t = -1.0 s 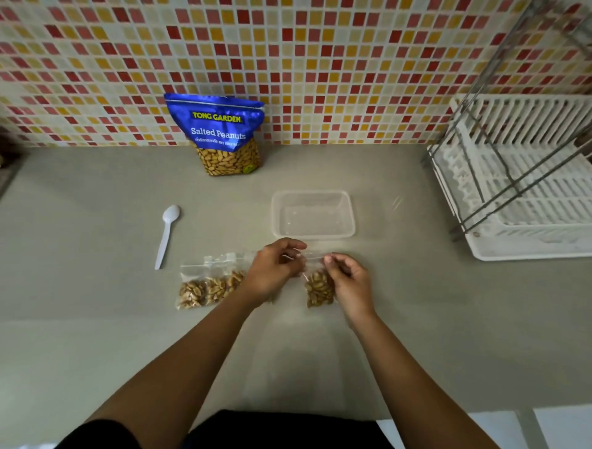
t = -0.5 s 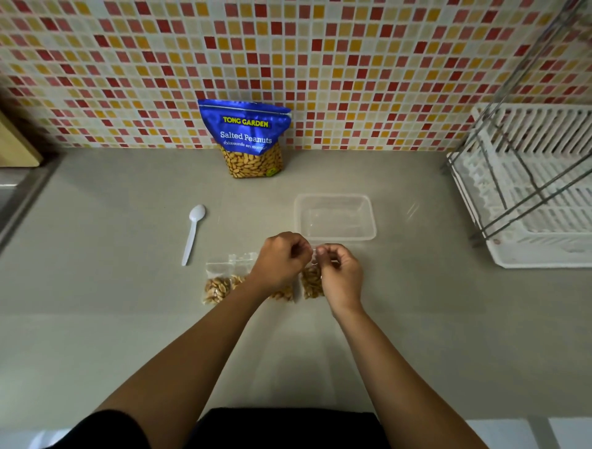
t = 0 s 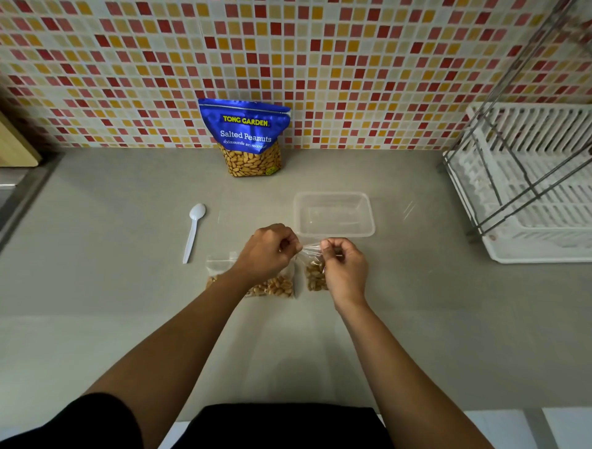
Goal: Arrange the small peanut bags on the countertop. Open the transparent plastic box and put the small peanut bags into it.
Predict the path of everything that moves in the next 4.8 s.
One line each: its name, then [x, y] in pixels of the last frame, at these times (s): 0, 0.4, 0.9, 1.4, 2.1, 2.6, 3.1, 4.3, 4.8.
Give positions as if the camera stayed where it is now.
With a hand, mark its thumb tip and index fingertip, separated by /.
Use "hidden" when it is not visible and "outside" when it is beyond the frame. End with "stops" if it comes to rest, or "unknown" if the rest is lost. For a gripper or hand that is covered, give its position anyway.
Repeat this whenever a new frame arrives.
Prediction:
small clear peanut bag: [315, 271] [315, 277] [308, 283] [305, 283] [305, 283] [305, 283] [305, 283] [281, 214] [274, 225]
transparent plastic box: [334, 216] [334, 216] [334, 216] [334, 216] [263, 212] [261, 218] stops
transparent plastic lid: [334, 213] [334, 213] [334, 213] [334, 213] [263, 209] [275, 164] [344, 208] [337, 213] [337, 213]
left hand: [299, 244]/[294, 246] [311, 264]/[308, 259] [292, 268]/[285, 257] [299, 217]/[285, 206] [225, 212]/[221, 206] [232, 158]/[231, 149] [233, 217]/[223, 206] [222, 225]/[225, 212] [219, 226]/[221, 206]
right hand: [323, 240]/[323, 246] [322, 248]/[322, 250] [310, 261]/[324, 262] [364, 218]/[382, 211] [293, 223]/[301, 212] [310, 173]/[330, 151] [351, 227]/[370, 216] [288, 200]/[289, 199] [288, 219]/[287, 211]

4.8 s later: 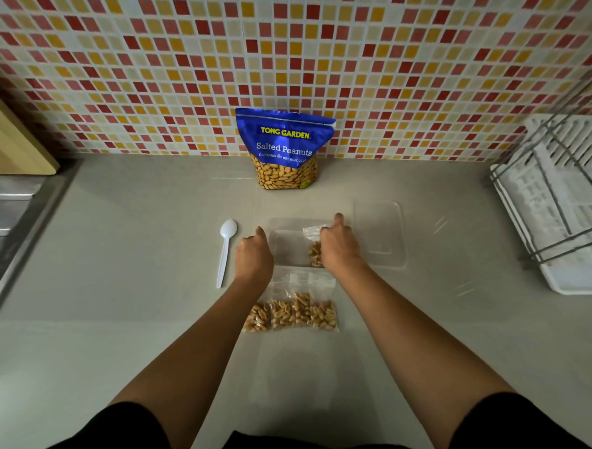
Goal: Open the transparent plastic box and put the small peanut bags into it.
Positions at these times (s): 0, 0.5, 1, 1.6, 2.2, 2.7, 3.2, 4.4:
small clear peanut bag: [258, 315] [258, 317] [253, 310] [268, 278] [281, 250] hidden hidden hidden
small clear peanut bag: [280, 308] [280, 308] [280, 308] [280, 308] [279, 286] [278, 265] [295, 253] hidden
small clear peanut bag: [301, 304] [301, 304] [301, 304] [301, 304] [303, 307] [318, 261] [315, 250] hidden
small clear peanut bag: [323, 310] [319, 311] [338, 310] [309, 250] [308, 251] hidden hidden hidden
transparent plastic lid: [379, 234] [379, 234] [379, 234] [379, 234] [379, 234] [379, 234] [379, 234] [378, 220]
left hand: [256, 249]/[257, 226] [250, 292]/[241, 276] [250, 298]/[247, 287] [273, 242]/[274, 235] [284, 306]/[273, 286] [265, 266]/[263, 247] [280, 253]/[284, 239] [258, 251]/[252, 235]
right hand: [330, 241]/[326, 231] [326, 305]/[339, 293] [337, 312]/[335, 297] [311, 247]/[316, 238] [308, 310]/[322, 284] [319, 272]/[327, 255] [317, 257]/[317, 240] [389, 236]/[415, 219]

